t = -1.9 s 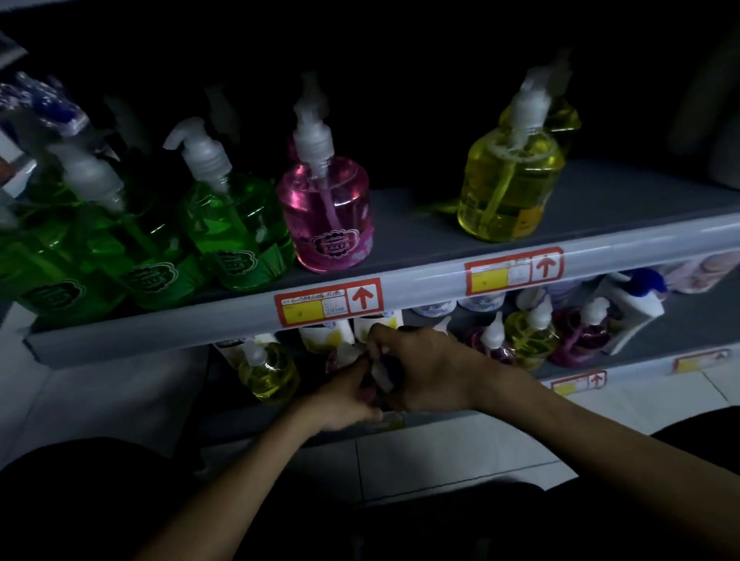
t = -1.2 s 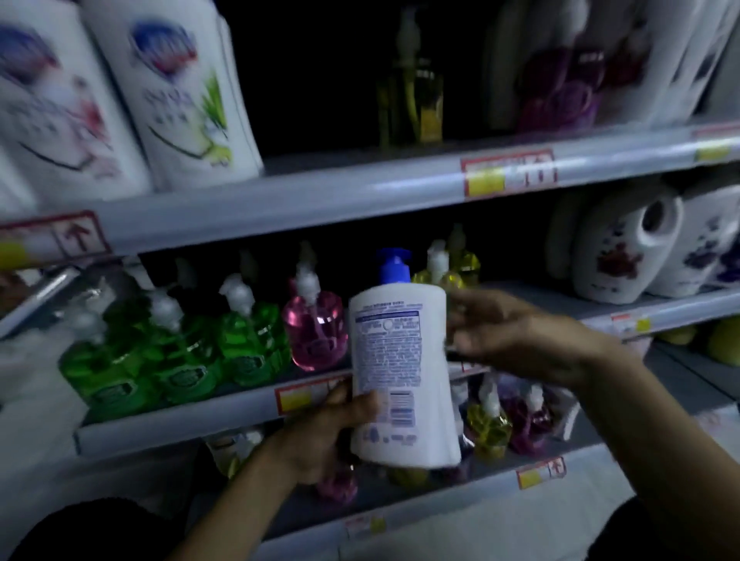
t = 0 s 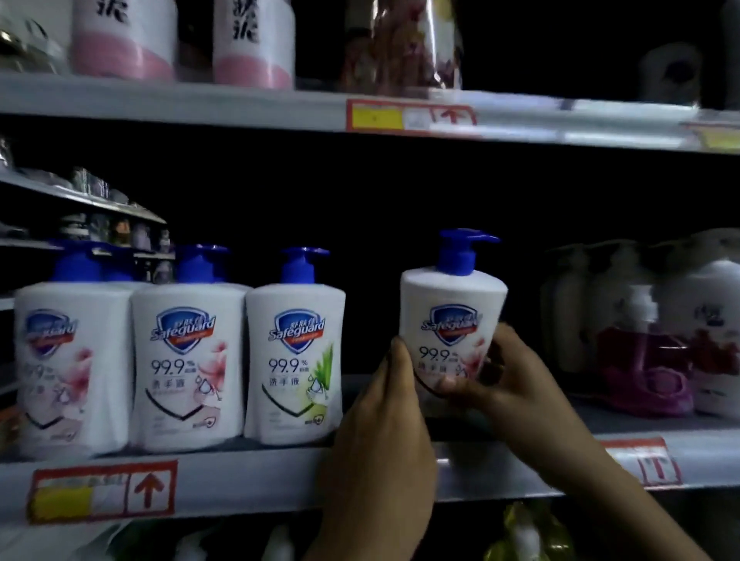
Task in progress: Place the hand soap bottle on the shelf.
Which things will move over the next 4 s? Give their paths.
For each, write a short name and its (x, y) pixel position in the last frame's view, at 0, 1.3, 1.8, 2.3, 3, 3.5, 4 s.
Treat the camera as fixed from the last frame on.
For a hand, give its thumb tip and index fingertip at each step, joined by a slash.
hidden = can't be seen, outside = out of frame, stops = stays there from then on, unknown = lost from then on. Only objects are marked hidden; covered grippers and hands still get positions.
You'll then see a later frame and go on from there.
white Safeguard soap bottle with pink flower label: (451, 335) (376, 349) stops
white Safeguard soap bottle with green aloe label: outside outside outside outside outside outside (487, 415)
left hand: (410, 380)/(392, 305) outside outside outside outside outside (511, 488)/(478, 392)
right hand: (438, 391)/(449, 342) outside outside outside outside outside (527, 460)/(506, 407)

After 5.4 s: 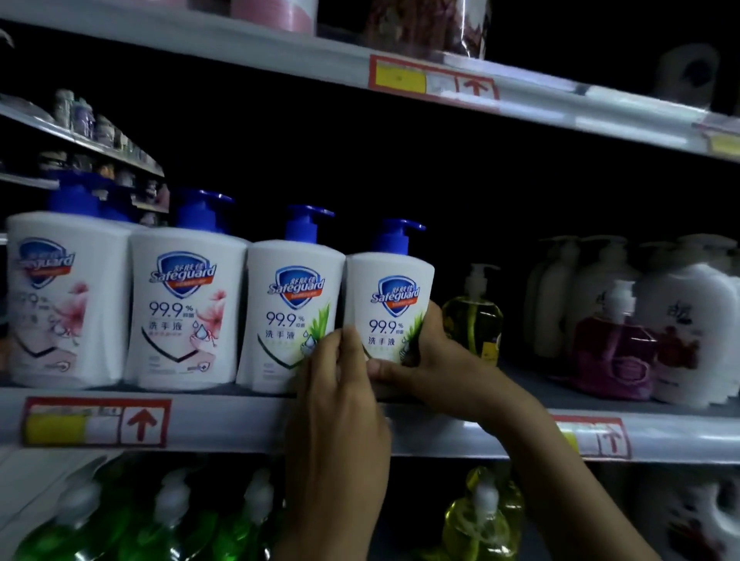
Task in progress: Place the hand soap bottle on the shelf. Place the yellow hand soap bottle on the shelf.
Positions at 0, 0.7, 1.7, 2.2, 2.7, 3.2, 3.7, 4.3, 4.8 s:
white Safeguard soap bottle with green aloe label: (387, 315) (375, 328) stops
yellow hand soap pump bottle: (472, 327) (470, 338) (460, 347) (454, 348) (454, 348) (454, 348) (454, 348) (454, 348) (450, 337)
yellow hand soap pump bottle: (479, 532) (479, 532) (479, 532) (480, 554) (455, 550) (515, 553) (610, 342) (548, 344) (529, 356)
left hand: (367, 397)/(352, 338) (452, 420)/(466, 411) (445, 404)/(446, 363) outside/(468, 528) outside/(442, 523) outside/(503, 517) (640, 381)/(600, 282) (563, 391)/(533, 319) (502, 402)/(493, 358)
right hand: (361, 368)/(396, 302) (444, 338)/(486, 305) (483, 369)/(500, 307) outside/(496, 519) outside/(485, 524) outside/(557, 529) (651, 384)/(650, 326) (581, 376)/(587, 321) (537, 383)/(566, 319)

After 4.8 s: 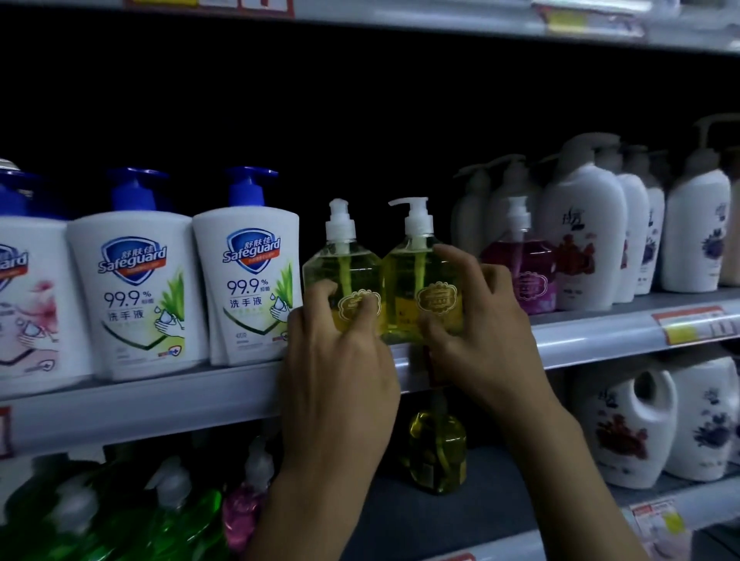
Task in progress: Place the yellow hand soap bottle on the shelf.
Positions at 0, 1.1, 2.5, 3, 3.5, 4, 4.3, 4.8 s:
yellow hand soap pump bottle: (343, 287) (338, 266) stops
yellow hand soap pump bottle: (421, 289) (415, 269) stops
yellow hand soap pump bottle: (436, 449) (436, 449) (439, 483) (447, 484) (499, 409) (372, 264) (366, 290) (344, 298)
left hand: (377, 338)/(372, 297) (422, 478)/(433, 476) (396, 495)/(398, 441) (428, 521)/(418, 445) (489, 424)/(449, 331) (351, 317)/(326, 254) (356, 327)/(323, 264) (338, 343)/(321, 294)
right hand: (419, 313)/(435, 242) (480, 441)/(472, 444) (447, 517)/(464, 435) (449, 543)/(455, 457) (549, 526)/(507, 370) (395, 296)/(386, 211) (383, 305)/(386, 231) (360, 292)/(363, 252)

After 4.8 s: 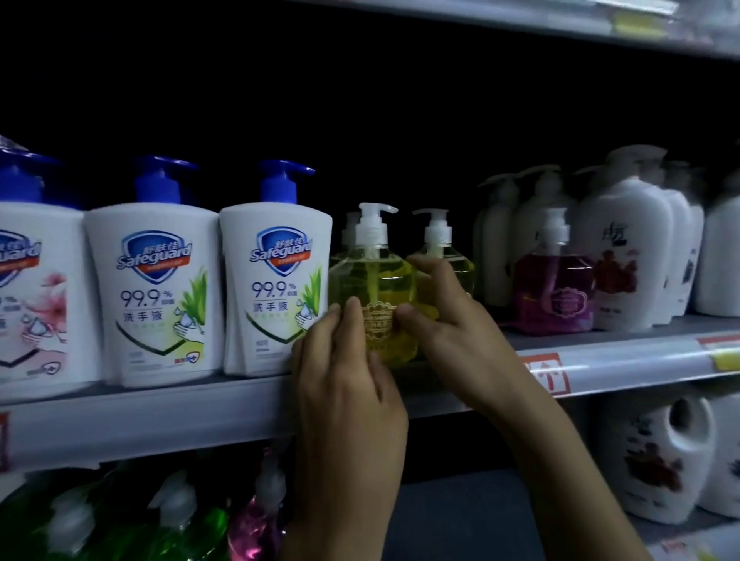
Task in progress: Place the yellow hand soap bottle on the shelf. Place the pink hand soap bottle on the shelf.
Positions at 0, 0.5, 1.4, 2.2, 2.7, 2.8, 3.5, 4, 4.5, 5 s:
pink hand soap pump bottle: (554, 291) (559, 295) (590, 255) (511, 515) (404, 518) (396, 530) (429, 525) (401, 493) (342, 476) (335, 489)
pink hand soap pump bottle: (254, 530) (254, 530) (254, 530) (254, 530) (254, 530) (254, 530) (343, 522) (277, 543) (273, 545) (271, 546)
left hand: (368, 356)/(353, 301) (532, 279)/(530, 266) (575, 275)/(544, 208) outside/(459, 454) (387, 560)/(362, 478) outside/(358, 488) (362, 559)/(365, 480) outside/(298, 494) outside/(294, 499) outside
right hand: (394, 301)/(397, 258) (586, 323)/(589, 296) (578, 310)/(624, 273) outside/(492, 438) outside/(408, 471) outside/(400, 478) (433, 545)/(421, 483) (388, 512)/(401, 474) (336, 489)/(344, 473) outside

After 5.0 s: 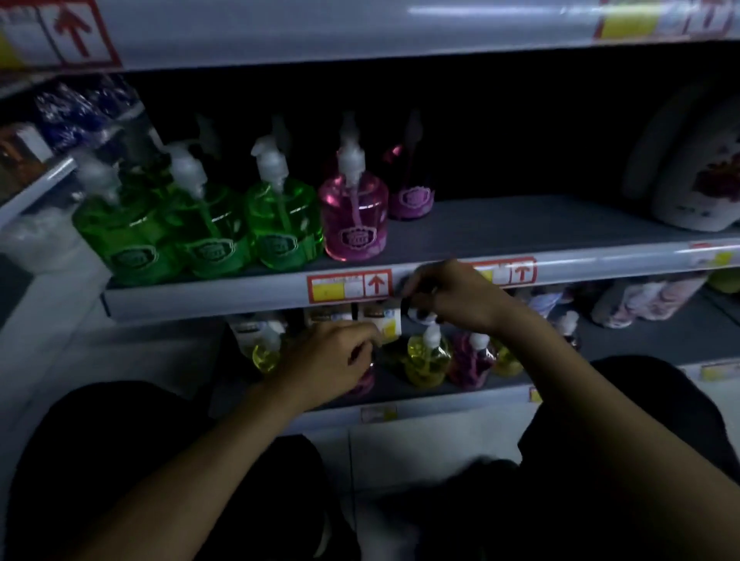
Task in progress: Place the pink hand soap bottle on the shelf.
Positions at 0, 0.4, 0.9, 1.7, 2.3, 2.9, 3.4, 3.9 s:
pink hand soap pump bottle: (361, 376) (350, 370) (344, 378) (452, 287) (460, 204) (419, 213) stops
left hand: (369, 342)/(378, 343) (336, 379)/(344, 353) (332, 399)/(341, 359) (448, 321)/(458, 295) (395, 209)/(398, 187) (371, 218)/(373, 166) (425, 367)/(430, 360) (428, 345)/(433, 347)
right hand: (412, 299)/(402, 300) (365, 354)/(366, 330) (337, 367)/(338, 348) (463, 218)/(451, 210) (480, 151)/(470, 146) (418, 171)/(414, 172) (465, 360)/(466, 361) (422, 339)/(433, 330)

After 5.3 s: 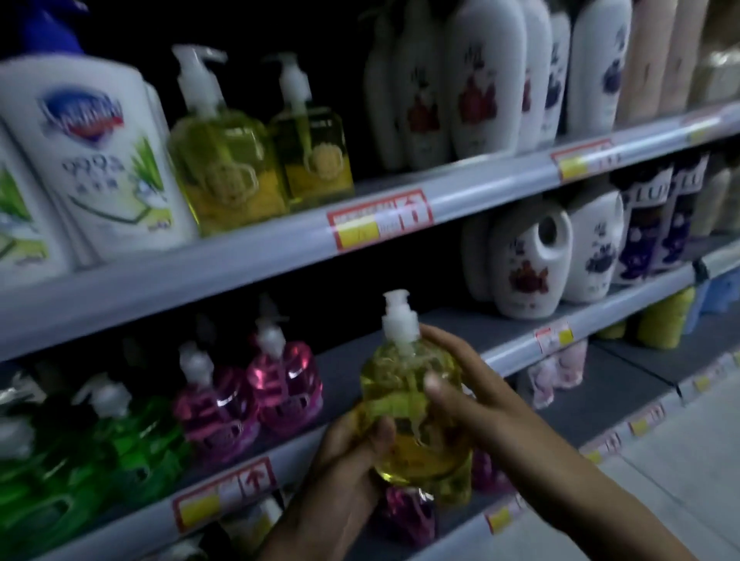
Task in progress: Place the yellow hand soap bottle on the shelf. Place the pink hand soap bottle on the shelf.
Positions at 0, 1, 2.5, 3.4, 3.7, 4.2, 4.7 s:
yellow hand soap pump bottle: (414, 411) (398, 143) hidden hidden (375, 171) stops
pink hand soap pump bottle: (409, 512) hidden (399, 510) (343, 482) (351, 417) (355, 340) (332, 332)
left hand: (415, 429)/(424, 387) (261, 174)/(253, 130) outside/(344, 555) (328, 535)/(363, 489) (365, 460)/(362, 424) (288, 403)/(284, 348) (278, 414)/(280, 363)
right hand: (413, 382)/(410, 328) (388, 115)/(389, 76) (393, 474)/(397, 460) (341, 402)/(340, 373) (338, 436)/(335, 388) (340, 355)/(364, 311) (329, 344)/(337, 332)

